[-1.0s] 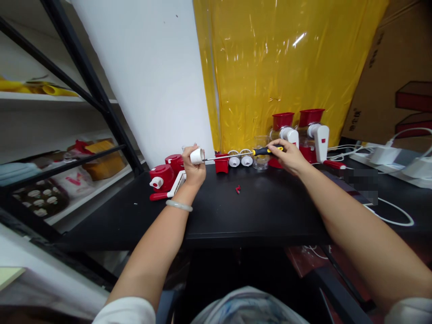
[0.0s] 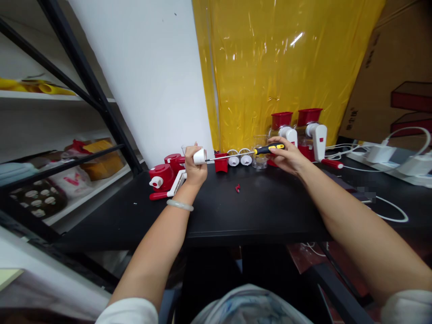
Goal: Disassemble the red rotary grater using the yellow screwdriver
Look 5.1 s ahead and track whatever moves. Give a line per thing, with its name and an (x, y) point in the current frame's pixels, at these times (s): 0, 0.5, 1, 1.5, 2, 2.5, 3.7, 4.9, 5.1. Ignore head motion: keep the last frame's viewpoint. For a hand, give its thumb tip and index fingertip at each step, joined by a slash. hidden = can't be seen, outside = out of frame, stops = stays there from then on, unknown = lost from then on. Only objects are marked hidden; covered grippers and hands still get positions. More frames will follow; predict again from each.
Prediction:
white crank arm with red grip: (195, 163) (194, 161) (195, 163) (201, 162) (209, 180) (207, 187) stops
white crank cover with round hub: (199, 157) (196, 155) (198, 157) (204, 155) (210, 159) (212, 166) (210, 166) stops
left hand: (206, 154)/(199, 150) (202, 153)/(196, 148) (203, 154)/(199, 149) (208, 159)/(204, 147) (214, 165)/(211, 154) (218, 173)/(214, 164) stops
right hand: (271, 147)/(270, 142) (270, 148)/(270, 145) (269, 142)/(270, 150) (275, 136)/(271, 149) (272, 143)/(273, 148) (269, 152)/(272, 153) (265, 154)/(269, 151) (262, 152)/(267, 156) (261, 154)/(266, 155)

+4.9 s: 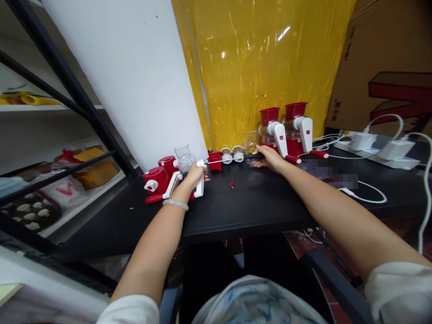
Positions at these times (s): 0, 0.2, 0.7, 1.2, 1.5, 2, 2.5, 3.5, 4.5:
yellow and black screwdriver: (240, 157) (241, 156) (241, 157) (244, 157) (247, 154) (247, 156) (247, 156) (252, 162) (255, 155)
white crank arm with red grip: (200, 185) (200, 185) (201, 186) (202, 187) (202, 187) (203, 187) (203, 188) (203, 190) (202, 196)
white crank cover with round hub: (201, 166) (201, 165) (204, 166) (206, 167) (208, 168) (210, 168) (210, 169) (212, 175) hidden
left hand: (209, 171)/(206, 165) (209, 171)/(205, 164) (211, 172)/(208, 165) (214, 173)/(212, 165) (214, 175)/(212, 167) (215, 175)/(213, 167) (216, 176)/(214, 167) (217, 180)/(216, 167) (228, 181)/(227, 181)
right hand: (252, 149)/(257, 152) (252, 150)/(256, 151) (256, 146)/(259, 152) (259, 144)/(262, 151) (263, 144)/(265, 149) (263, 145)/(265, 150) (264, 145)/(266, 149) (268, 147)/(267, 151) (272, 141)/(271, 146)

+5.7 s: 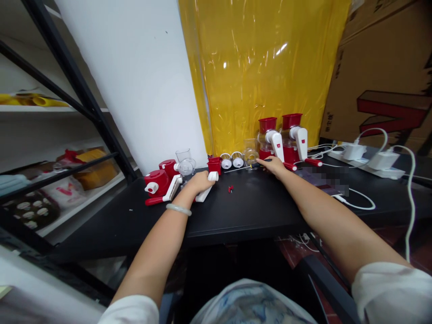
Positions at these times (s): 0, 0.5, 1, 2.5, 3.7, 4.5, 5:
white crank arm with red grip: (205, 191) (210, 194) (209, 186) (211, 174) (211, 185) (212, 192) (212, 192)
white crank cover with round hub: (213, 177) (219, 176) (212, 164) (215, 162) (230, 162) (228, 161) (218, 160)
left hand: (214, 182)/(210, 180) (230, 178)/(224, 180) (215, 160)/(216, 163) (213, 164)/(211, 153) (212, 159)/(216, 165) (209, 165)/(215, 159) (211, 166)/(213, 162)
right hand: (255, 160)/(261, 164) (257, 175)/(260, 170) (217, 163)/(219, 173) (222, 159)/(223, 166) (236, 148)/(237, 159) (238, 151)/(240, 159) (229, 156)/(227, 164)

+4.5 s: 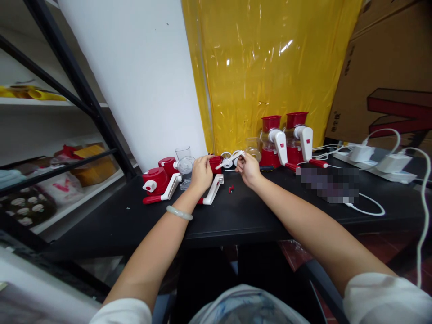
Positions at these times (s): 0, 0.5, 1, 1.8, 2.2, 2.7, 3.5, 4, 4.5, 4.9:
white crank arm with red grip: (212, 191) (212, 191) (212, 191) (212, 191) (212, 191) (212, 191) (215, 187) (218, 185) stops
white crank cover with round hub: (229, 160) (218, 159) (176, 176) (174, 181) (175, 183) stops
left hand: (209, 163)/(215, 158) (211, 165)/(213, 161) (177, 183)/(176, 184) (176, 190)/(171, 184) (176, 190)/(173, 179) (180, 182)/(175, 172) (217, 188)/(216, 188) (224, 184)/(223, 184) (226, 182)/(222, 183) (227, 182)/(223, 183)
right hand: (239, 150)/(241, 158) (230, 154)/(228, 163) (221, 166)/(224, 173) (220, 167)/(223, 174) (220, 167)/(222, 174) (219, 170)/(221, 176) (226, 181)/(223, 181) stops

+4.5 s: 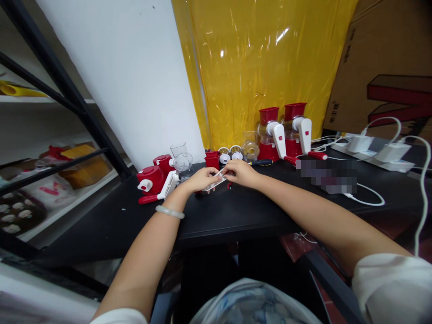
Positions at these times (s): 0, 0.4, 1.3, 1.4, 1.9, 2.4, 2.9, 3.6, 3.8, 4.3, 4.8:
white crank arm with red grip: (215, 182) (216, 181) (214, 183) (214, 183) (218, 181) (221, 181) (221, 180) (223, 178) (223, 178) (222, 176) (166, 155)
left hand: (225, 178)/(221, 179) (226, 178)/(221, 179) (220, 178)/(220, 180) (221, 178)/(220, 180) (220, 180)/(221, 181) (224, 183)/(224, 182) (225, 182)/(225, 178) (224, 184)/(223, 173) (224, 184)/(223, 173) (223, 180)/(223, 171) (175, 157)/(170, 160)
right hand: (225, 175)/(224, 177) (225, 176)/(222, 177) (223, 177)/(222, 177) (223, 176)/(222, 177) (231, 180)/(229, 181) (228, 176)/(223, 168) (228, 178)/(224, 174) (228, 179)/(224, 176) (229, 180)/(224, 176) (228, 174)/(224, 169) (217, 191)/(213, 188)

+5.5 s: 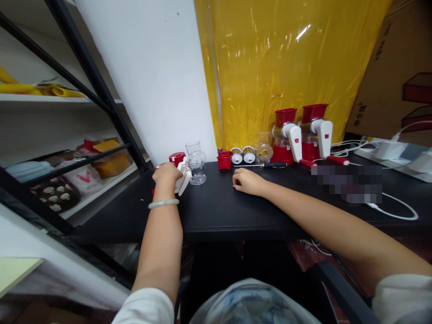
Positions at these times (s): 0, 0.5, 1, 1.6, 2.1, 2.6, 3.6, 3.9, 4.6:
yellow and black screwdriver: (262, 165) (262, 165) (262, 165) (262, 165) (262, 165) (264, 164) (266, 164) (267, 152) (279, 138)
white crank arm with red grip: (180, 171) (178, 172) (178, 172) (171, 182) stops
clear plastic grater housing: (264, 149) (264, 149) (264, 149) (263, 147) (264, 140) (237, 147) (223, 156) (223, 153) (219, 155)
left hand: (181, 177)/(174, 171) (184, 179)/(174, 172) (186, 178)/(175, 172) (189, 154)/(182, 155) (207, 157)/(206, 154) (228, 153)/(234, 132) (224, 161)/(210, 144) (218, 159)/(211, 145) (221, 161)/(213, 148)
right hand: (236, 186)/(235, 187) (233, 186)/(233, 186) (230, 185)/(232, 186) (255, 152)/(272, 143) (258, 146)/(272, 138) (242, 157)/(232, 140) (273, 167)/(271, 163) (270, 150)/(274, 149) (306, 127)/(308, 132)

